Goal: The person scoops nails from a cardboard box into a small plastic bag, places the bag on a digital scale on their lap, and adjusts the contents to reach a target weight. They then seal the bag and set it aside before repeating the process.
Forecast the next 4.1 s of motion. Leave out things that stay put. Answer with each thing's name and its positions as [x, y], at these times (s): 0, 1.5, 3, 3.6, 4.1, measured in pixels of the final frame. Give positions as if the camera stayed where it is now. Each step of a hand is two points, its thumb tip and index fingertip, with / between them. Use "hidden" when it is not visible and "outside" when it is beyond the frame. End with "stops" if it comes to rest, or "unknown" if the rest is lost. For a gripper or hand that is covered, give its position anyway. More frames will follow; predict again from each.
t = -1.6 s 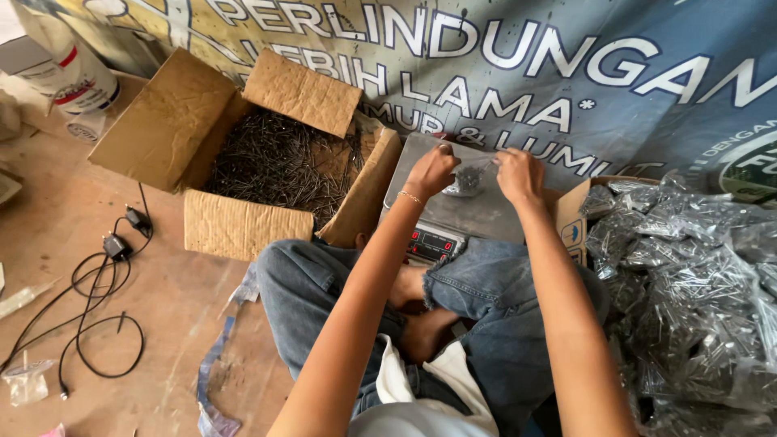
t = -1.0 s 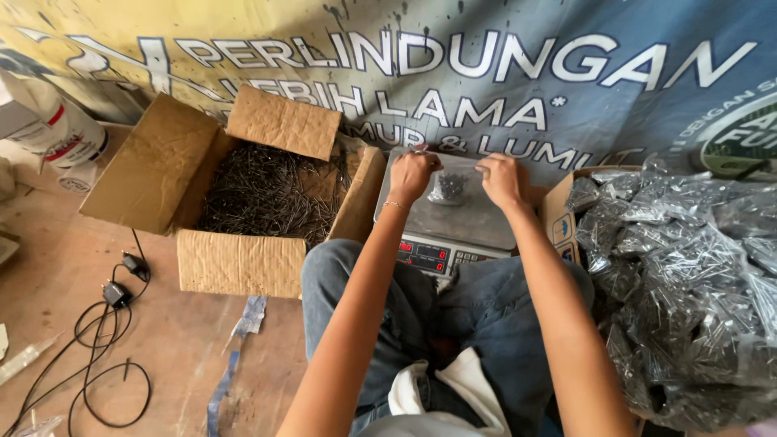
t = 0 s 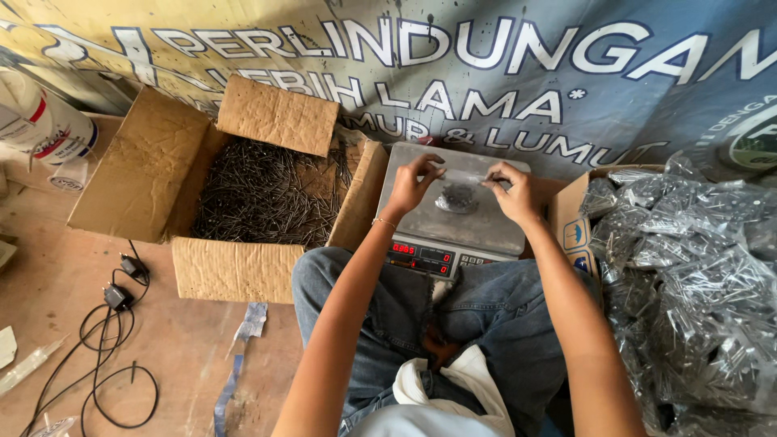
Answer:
left hand: [452, 173]/[449, 161] [454, 193]/[450, 188] [453, 186]/[451, 174] stops
right hand: [475, 184]/[480, 178] [478, 191]/[482, 193] [473, 186]/[476, 181] [465, 197]/[471, 184] [472, 179]/[479, 179]

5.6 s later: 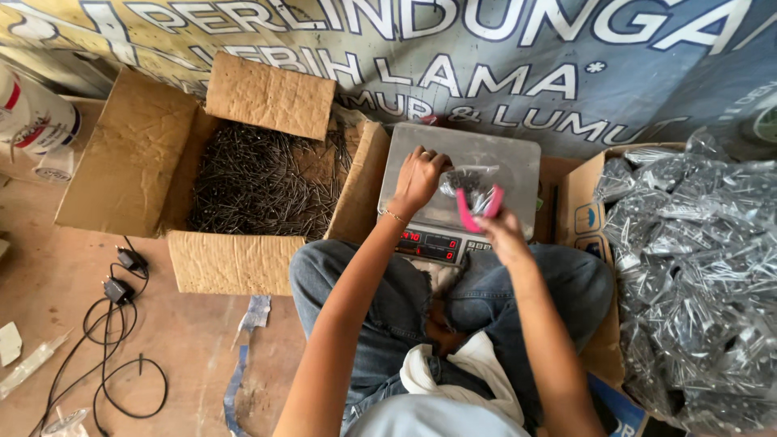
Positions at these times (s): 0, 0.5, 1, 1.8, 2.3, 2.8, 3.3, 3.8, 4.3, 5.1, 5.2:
small clear plastic bag of nails: [465, 183] [456, 184] [462, 182] [460, 181] [458, 182] [455, 182] [448, 189] [447, 185] [452, 184] [463, 190] [463, 188]
pink stapler: [477, 210] [485, 189] [502, 181] [498, 165] [496, 177] [473, 171] [462, 170] [459, 168] [466, 171] [513, 191] [512, 188]
left hand: [458, 171]/[452, 166] [461, 174]/[459, 169] [467, 167]/[464, 165] [463, 170]/[460, 167] [464, 171]/[462, 166] [464, 171]/[464, 168] [462, 171]/[458, 164] [472, 204]/[457, 159] [475, 203]/[463, 164] [460, 173]/[460, 172] [460, 171]/[458, 168]
right hand: [469, 220]/[478, 204] [494, 193]/[494, 173] [526, 165]/[501, 172] [515, 161]/[493, 168] [481, 162]/[493, 147] [457, 158]/[461, 147] [448, 150]/[452, 151] [459, 146]/[459, 157] [461, 153]/[464, 157] [490, 174]/[486, 170] [489, 172]/[485, 170]

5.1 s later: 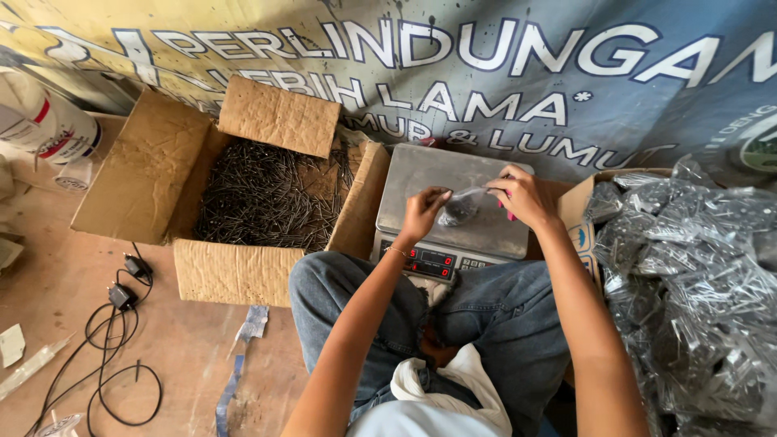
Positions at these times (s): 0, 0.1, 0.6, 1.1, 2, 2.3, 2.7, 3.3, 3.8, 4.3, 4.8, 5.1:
small clear plastic bag of nails: [459, 208] [459, 206] [473, 201] [477, 195] [470, 194] [467, 194] [470, 195] [467, 198] [465, 197] [454, 197] [448, 181] [441, 186]
pink stapler: [507, 210] [506, 207] [509, 210] [492, 189] [488, 197] [484, 196] [482, 203] [483, 196] [480, 199] [485, 222] [416, 280] [433, 286]
left hand: [456, 192]/[457, 190] [456, 189]/[455, 187] [485, 198]/[484, 193] [482, 199]/[481, 196] [480, 196]/[475, 191] [477, 195]/[470, 191] [478, 194]/[470, 192] [485, 221]/[469, 178] [483, 215]/[477, 186] [458, 192]/[457, 191] [464, 201]/[438, 167] [452, 207]/[427, 194]
right hand: [485, 193]/[482, 189] [484, 191]/[480, 189] [490, 193]/[491, 190] [485, 179]/[485, 173] [476, 184]/[480, 177] [481, 173]/[485, 174] [486, 182]/[489, 181] [481, 170]/[487, 179] [481, 172]/[486, 180] [511, 213]/[498, 212] [415, 277]/[417, 273] [465, 213]/[468, 192]

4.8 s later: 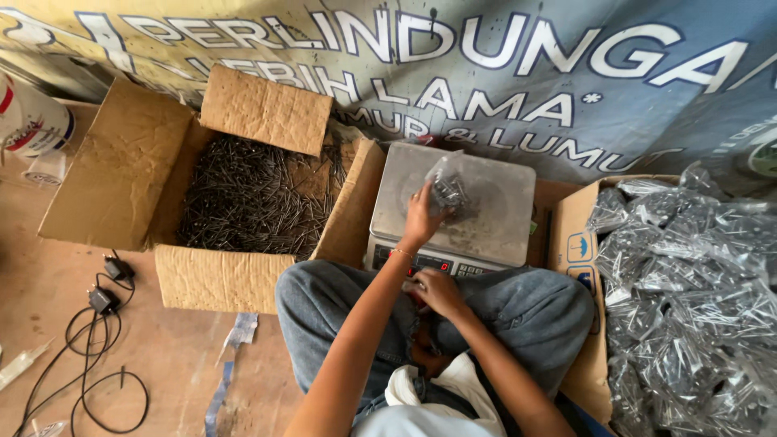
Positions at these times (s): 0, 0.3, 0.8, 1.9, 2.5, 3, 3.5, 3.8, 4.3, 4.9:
small clear plastic bag of nails: [448, 188] [440, 192] [452, 182] [471, 217] [645, 338] outside outside outside outside hidden
left hand: [464, 209]/[437, 172] [451, 214]/[425, 199] [470, 202]/[464, 199] [483, 245]/[461, 223] [627, 364]/[653, 339] outside outside outside outside [498, 288]/[506, 271]
right hand: [411, 285]/[413, 281] [465, 220]/[469, 199] [466, 200]/[469, 194] [459, 231]/[477, 233] [643, 333]/[665, 336] outside outside outside outside [530, 313]/[548, 311]

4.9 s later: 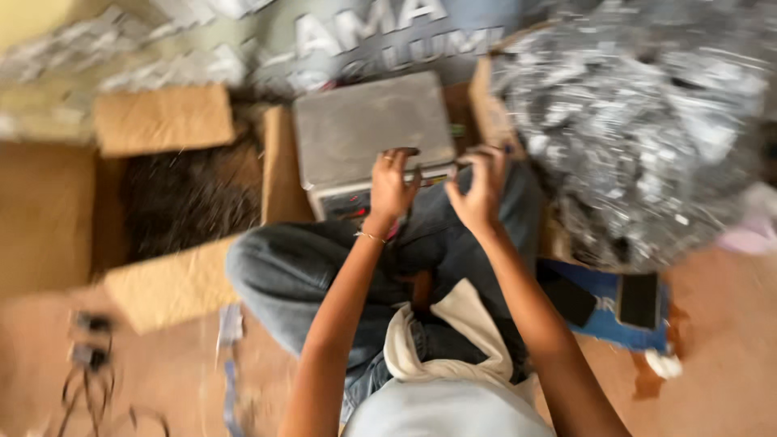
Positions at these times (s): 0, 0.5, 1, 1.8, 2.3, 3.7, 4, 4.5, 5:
small clear plastic bag: hidden hidden [377, 226] [369, 206] [345, 192] [166, 185] [167, 198] [159, 202] [176, 202]
left hand: [422, 173]/[422, 153] [377, 224]/[378, 220] [367, 219]/[367, 213] [377, 183]/[367, 175] [333, 170]/[326, 170] [156, 192]/[161, 185] [151, 204]/[155, 198] [173, 207]/[141, 196] [165, 204]/[166, 193]
right hand: [453, 180]/[463, 166] [384, 229]/[380, 225] [385, 210]/[388, 218] [376, 169]/[375, 177] [342, 177]/[357, 168] [182, 178]/[179, 166] [182, 187]/[171, 165] [166, 207]/[163, 180] [198, 193]/[175, 185]

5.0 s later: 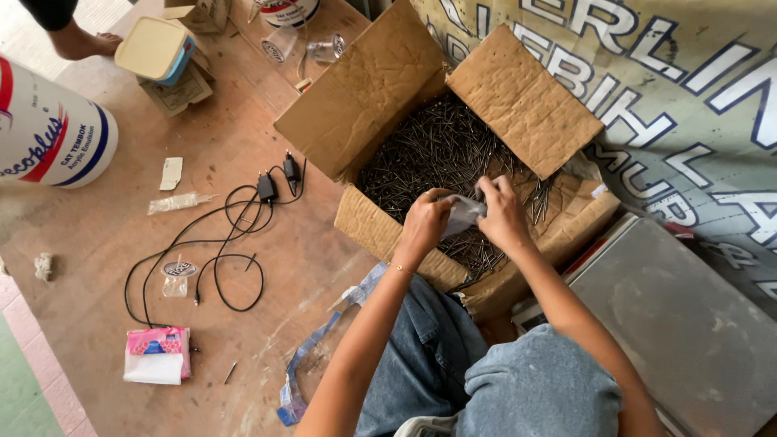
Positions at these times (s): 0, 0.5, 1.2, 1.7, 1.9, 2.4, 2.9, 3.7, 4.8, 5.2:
small clear plastic bag: [463, 214] [433, 183] [449, 196] [455, 203] [457, 207] [454, 204] [452, 201] [458, 201] stops
handful of dark nails: hidden hidden [469, 221] [499, 209] [479, 188] [467, 189] [459, 191] hidden hidden hidden
handful of dark nails: hidden hidden hidden hidden hidden hidden hidden hidden [487, 237] [479, 195]
left hand: [455, 209]/[467, 202] [425, 187]/[424, 166] [447, 205]/[456, 182] [452, 210]/[463, 188] [460, 214]/[468, 190] [456, 219]/[462, 194] [453, 212]/[458, 191] [455, 207]/[455, 187] [456, 208]/[471, 186] [457, 211]/[472, 185]
right hand: [482, 220]/[478, 200] [453, 219]/[446, 177] [469, 244]/[454, 225] [491, 236]/[490, 215] [469, 216]/[469, 192] [464, 207]/[458, 184] [462, 205]/[460, 185] [480, 199]/[478, 201] [490, 262]/[480, 238] [481, 223]/[475, 198]

